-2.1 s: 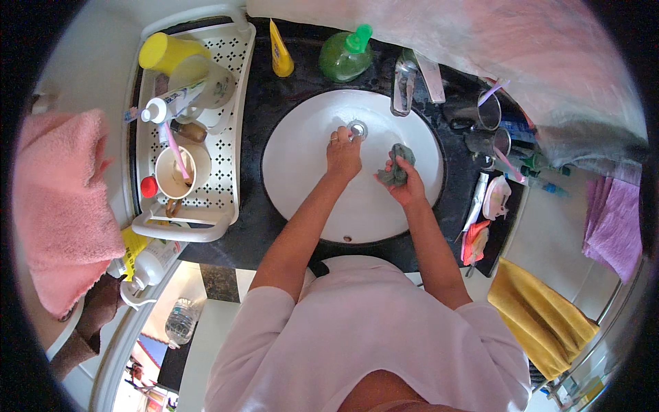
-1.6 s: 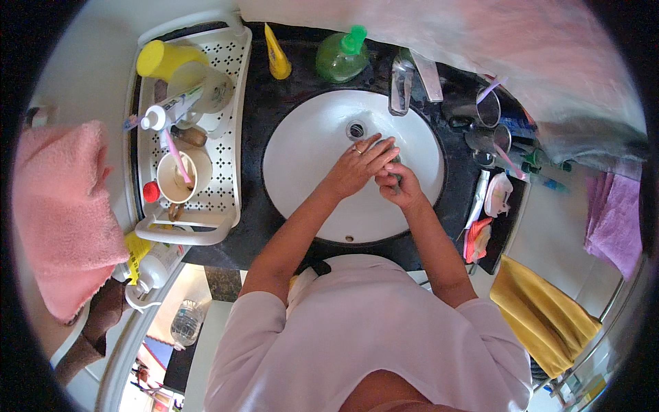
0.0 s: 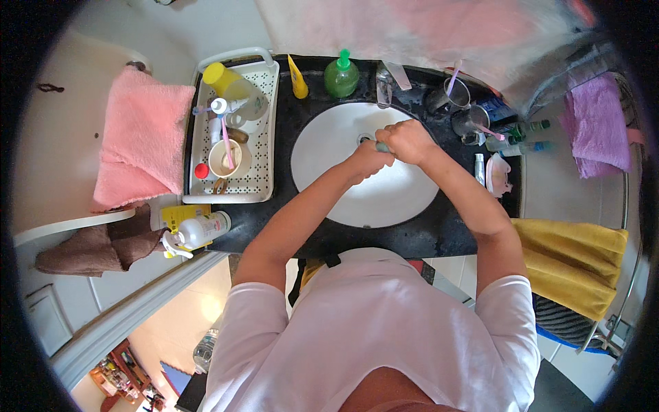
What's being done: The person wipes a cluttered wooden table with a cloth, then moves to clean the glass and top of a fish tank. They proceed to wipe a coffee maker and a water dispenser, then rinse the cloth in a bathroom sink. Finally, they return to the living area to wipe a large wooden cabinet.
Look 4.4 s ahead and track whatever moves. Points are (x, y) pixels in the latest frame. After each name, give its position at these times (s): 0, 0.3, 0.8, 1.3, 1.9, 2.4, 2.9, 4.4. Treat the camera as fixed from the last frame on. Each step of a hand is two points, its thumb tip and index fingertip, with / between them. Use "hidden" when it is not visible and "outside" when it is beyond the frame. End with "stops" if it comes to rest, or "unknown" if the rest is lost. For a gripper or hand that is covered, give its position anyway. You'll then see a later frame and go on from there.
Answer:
gray-green cloth: (382, 147) (384, 155) (387, 136) (391, 167) (217, 296) (182, 358) (154, 342) (80, 287)
left hand: (391, 162)/(385, 162) (395, 175)/(382, 168) (383, 160)/(382, 142) (362, 209)/(364, 190) (219, 294)/(211, 277) (181, 369)/(171, 355) (168, 353)/(153, 351) (76, 288)/(77, 284)
right hand: (388, 143)/(386, 141) (386, 149)/(385, 147) (384, 140)/(384, 137) (392, 171)/(395, 156) (220, 296)/(219, 288) (177, 346)/(172, 343) (137, 328)/(137, 327) (71, 278)/(73, 275)

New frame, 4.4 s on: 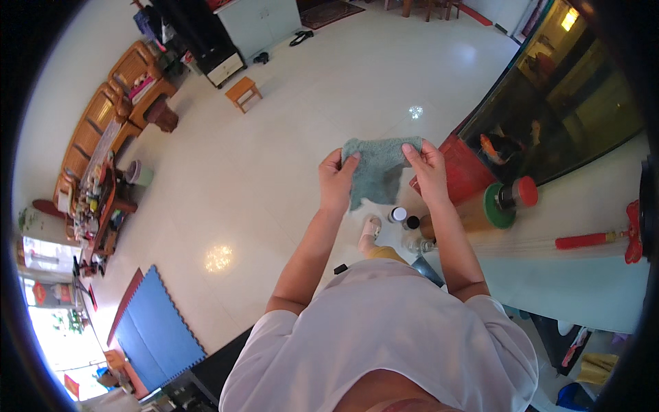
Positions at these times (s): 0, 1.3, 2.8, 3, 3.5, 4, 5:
gray-green cloth: (379, 169) (464, 76) (584, 84) hidden hidden hidden hidden
left hand: (356, 154)/(360, 152) (463, 57)/(470, 64) (570, 87)/(584, 74) unknown
right hand: (403, 147)/(399, 148) (486, 98)/(482, 100) (594, 86)/(600, 92) unknown

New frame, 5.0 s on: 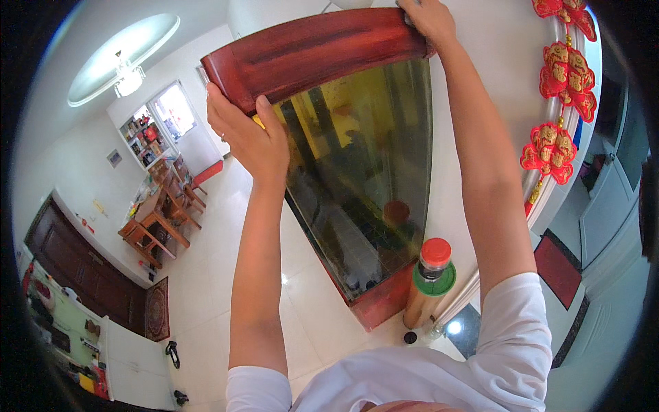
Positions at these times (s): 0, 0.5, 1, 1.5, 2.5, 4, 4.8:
gray-green cloth: (414, 14) (426, 74) (427, 185) (356, 200) (289, 136) (300, 161) (283, 268)
left hand: (262, 95)/(211, 84) (262, 95)/(210, 84) (266, 95)/(211, 84) (269, 103)/(217, 89) (270, 165)/(252, 139) (269, 160)/(259, 135) (270, 270)/(281, 259)
right hand: (402, 0)/(407, 17) (428, 67)/(439, 65) (429, 180)/(440, 179) (354, 212)/(344, 201) (295, 156)/(279, 132) (300, 188)/(281, 167) (281, 268)/(278, 252)

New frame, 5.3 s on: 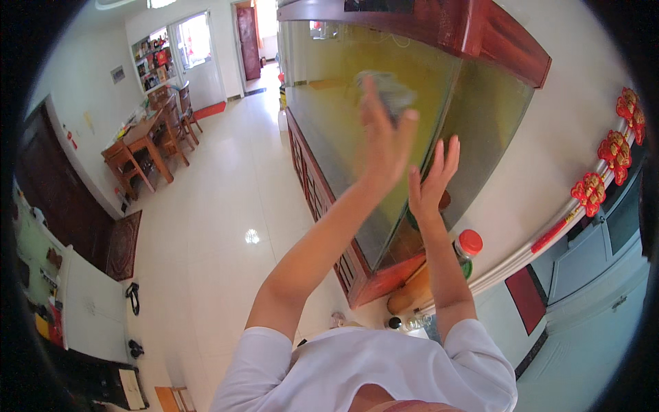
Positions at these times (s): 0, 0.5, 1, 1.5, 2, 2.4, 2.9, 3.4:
gray-green cloth: (387, 96) (352, 61) (329, 37) outside outside (414, 2) (387, 167) (386, 166)
left hand: (404, 112)/(368, 85) (371, 61)/(356, 52) (330, 28)/(329, 30) (392, 5)/outside outside (428, 17)/outside (380, 175)/(391, 165) (391, 182)/(394, 159)
right hand: (420, 163)/(439, 138) (410, 172)/(437, 150) (432, 148)/(466, 128) (440, 43)/(503, 36) (441, 46)/(493, 31) (462, 54)/(500, 40) (459, 57)/(495, 40) (452, 58)/(489, 43)

